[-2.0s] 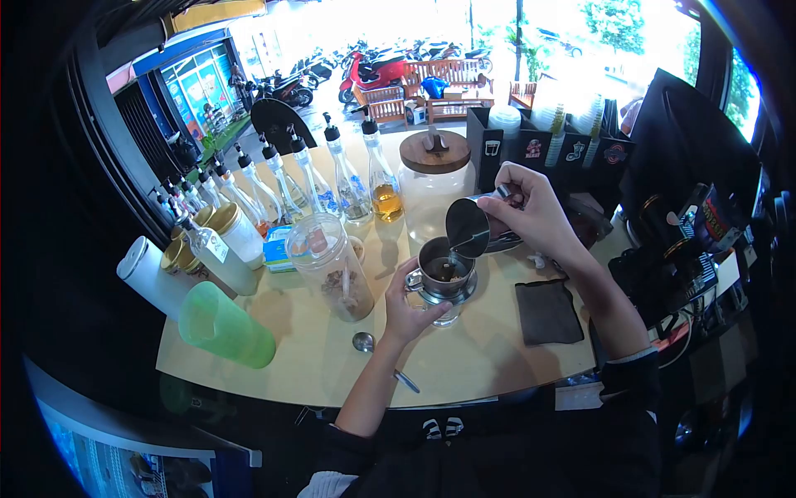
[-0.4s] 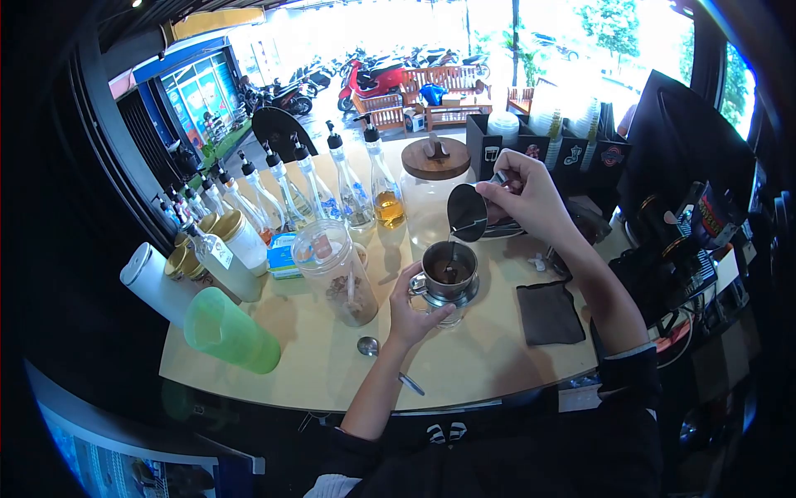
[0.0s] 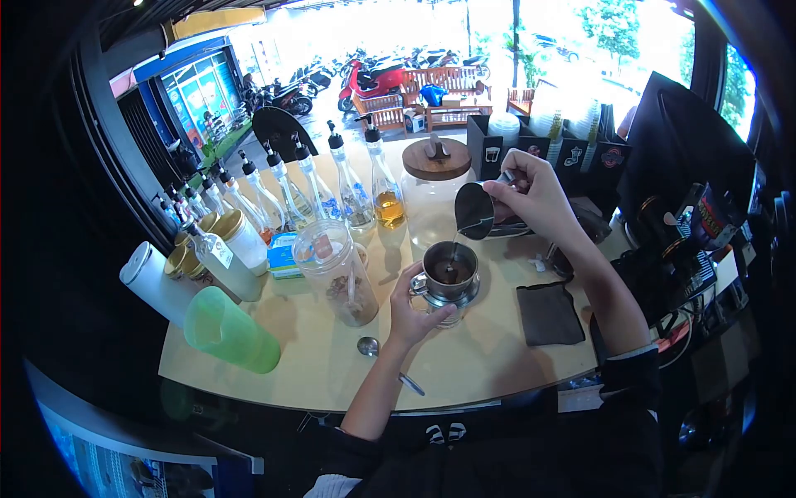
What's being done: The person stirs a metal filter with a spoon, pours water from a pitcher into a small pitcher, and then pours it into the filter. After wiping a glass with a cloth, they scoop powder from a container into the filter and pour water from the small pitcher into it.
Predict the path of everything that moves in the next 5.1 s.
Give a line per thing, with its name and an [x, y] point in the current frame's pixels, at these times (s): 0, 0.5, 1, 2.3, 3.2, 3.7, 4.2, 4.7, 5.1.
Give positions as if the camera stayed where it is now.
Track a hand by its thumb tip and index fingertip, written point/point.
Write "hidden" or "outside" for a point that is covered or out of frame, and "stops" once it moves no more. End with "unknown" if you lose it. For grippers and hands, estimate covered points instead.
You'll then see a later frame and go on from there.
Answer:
small steel pitcher: [488, 210] [497, 217] [487, 221] [473, 215] [490, 226] [482, 221] [503, 224] [488, 262] [484, 263]
right hand: [488, 181]/[511, 180] [496, 192]/[523, 191] [488, 192]/[514, 194] [470, 190]/[495, 190] [489, 201]/[513, 199] [482, 200]/[500, 199] [526, 203]/[537, 214] [509, 246]/[516, 255] [509, 251]/[512, 264]

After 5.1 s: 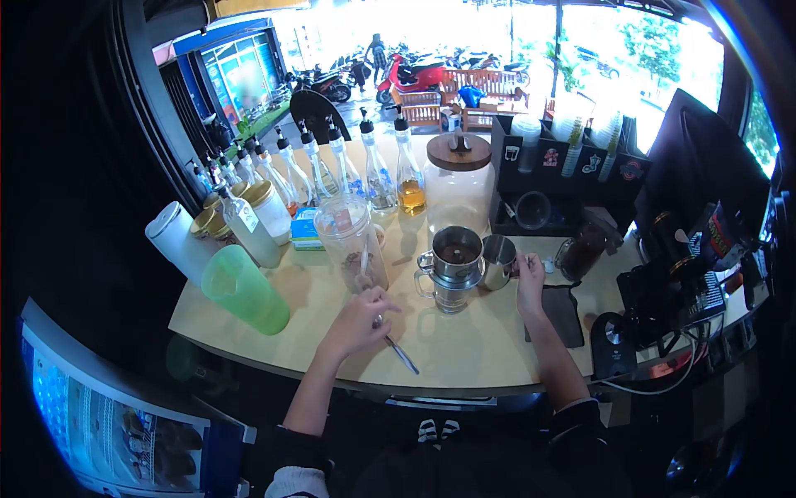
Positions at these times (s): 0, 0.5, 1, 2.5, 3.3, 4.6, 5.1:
metal spoon: [393, 345] [395, 340] [405, 315] [478, 250] [478, 255] [467, 250] [467, 255]
left hand: [390, 318]/[396, 308] [385, 333]/[386, 329] [395, 317]/[396, 313] [461, 281]/[449, 244] [461, 282]/[447, 245] [461, 282]/[448, 245] [470, 275]/[441, 226]
right hand: [519, 247]/[521, 260] [519, 249]/[518, 252] [537, 250]/[539, 246] [482, 251]/[478, 241] [480, 257]/[480, 245] [476, 261]/[472, 250] [476, 266]/[477, 254]

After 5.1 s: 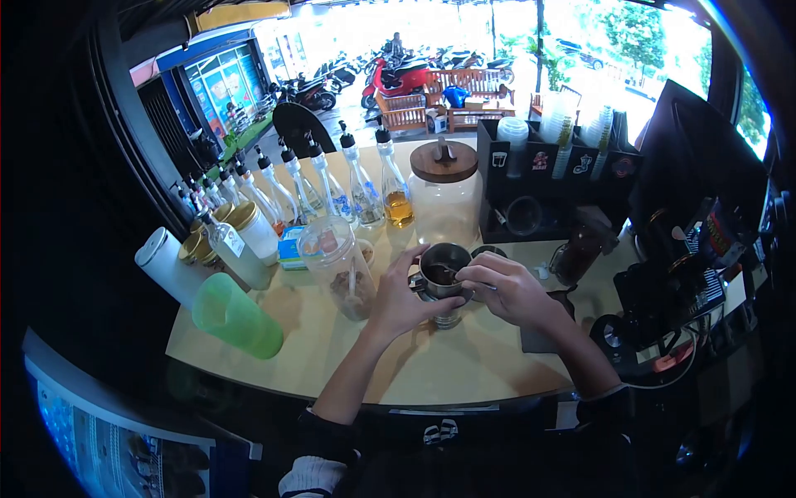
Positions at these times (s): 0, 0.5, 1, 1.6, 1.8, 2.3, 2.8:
metal spoon: [456, 274] [460, 272] [473, 267] [461, 282] [463, 265] [463, 265] [459, 270]
left hand: [461, 295]/[428, 245] [462, 289]/[434, 242] [453, 292]/[441, 234] [444, 291]/[440, 230] [442, 293]/[442, 231] [443, 293]/[445, 233] [441, 298]/[444, 237]
right hand: [466, 287]/[466, 275] [472, 285]/[470, 270] [483, 290]/[477, 273] [483, 306]/[466, 290] [488, 295]/[471, 279] [487, 305]/[472, 287] [484, 303]/[467, 285]

